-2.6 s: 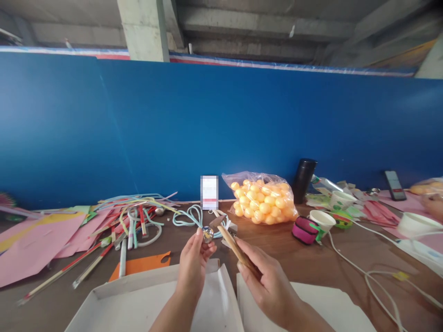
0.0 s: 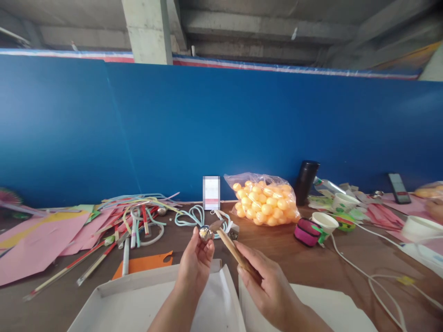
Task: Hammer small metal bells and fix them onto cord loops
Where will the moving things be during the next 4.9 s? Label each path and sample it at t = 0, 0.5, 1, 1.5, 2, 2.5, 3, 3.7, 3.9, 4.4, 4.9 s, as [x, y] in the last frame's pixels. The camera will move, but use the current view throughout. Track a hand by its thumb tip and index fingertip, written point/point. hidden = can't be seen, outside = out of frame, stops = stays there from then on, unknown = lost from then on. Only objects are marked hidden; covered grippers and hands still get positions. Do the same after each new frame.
small hammer with wooden handle: [236, 254] [236, 254] [235, 256] [234, 258] [247, 244] [263, 240] [267, 245] [273, 274] [274, 282] [258, 294] [258, 294]
left hand: [200, 232]/[203, 232] [199, 231]/[203, 232] [200, 230]/[204, 232] [202, 230]/[206, 233] [202, 230]/[206, 233] [206, 232]/[207, 236] [207, 232]/[209, 236] stops
right hand: [245, 270]/[236, 243] [246, 271]/[237, 243] [245, 274]/[235, 245] [244, 272]/[234, 244] [253, 256]/[247, 232] [268, 258]/[262, 237] [270, 261]/[266, 249] [262, 275]/[260, 257] [262, 246]/[259, 244] [236, 235]/[233, 237] [232, 237]/[230, 237]

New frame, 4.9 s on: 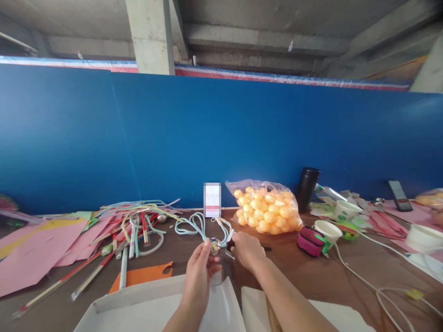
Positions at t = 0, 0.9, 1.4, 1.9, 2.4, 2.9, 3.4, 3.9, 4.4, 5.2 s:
small round metal bell: [215, 245] [210, 242] [219, 246] [222, 248] stops
left hand: [210, 241]/[213, 245] [205, 240]/[210, 241] [214, 246]/[218, 237] [219, 246]/[221, 237] [220, 247]/[223, 240] [216, 245]/[220, 240] [219, 245]/[223, 240] [222, 246]/[223, 240] stops
right hand: [234, 246]/[232, 246] [239, 234]/[238, 241] [230, 249]/[229, 253] [229, 248]/[228, 250] [230, 249]/[231, 253] [231, 250]/[232, 256] [230, 252]/[228, 251] [230, 250]/[231, 254] stops

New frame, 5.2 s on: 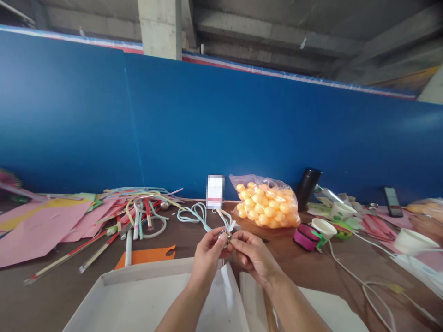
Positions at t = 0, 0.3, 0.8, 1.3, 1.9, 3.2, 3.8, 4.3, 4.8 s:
small hammer with wooden handle: [267, 299] [267, 299] [267, 299] [267, 299] [267, 299] [252, 249] [246, 255] stops
small round metal bell: [228, 237] [227, 237] [227, 238] [227, 238] [224, 237] [221, 234] stops
left hand: [227, 234]/[226, 229] [226, 235]/[226, 230] [225, 234]/[226, 230] [226, 238]/[227, 232] [222, 233]/[225, 228] [218, 231]/[218, 228] stops
right hand: [234, 238]/[234, 242] [233, 238]/[233, 242] [232, 237]/[233, 238] [231, 240]/[233, 241] [239, 232]/[238, 238] [255, 256]/[243, 246] [247, 265]/[238, 243] stops

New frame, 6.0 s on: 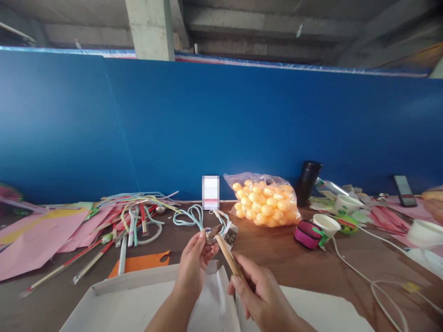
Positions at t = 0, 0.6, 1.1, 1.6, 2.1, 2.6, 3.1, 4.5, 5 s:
small hammer with wooden handle: [233, 264] [239, 256] [235, 260] [233, 261] [235, 258] [232, 261] stops
right hand: [233, 275]/[226, 251] [241, 268]/[233, 246] [236, 274]/[229, 249] [236, 275]/[229, 249] [238, 270]/[231, 248] [234, 275]/[228, 249] stops

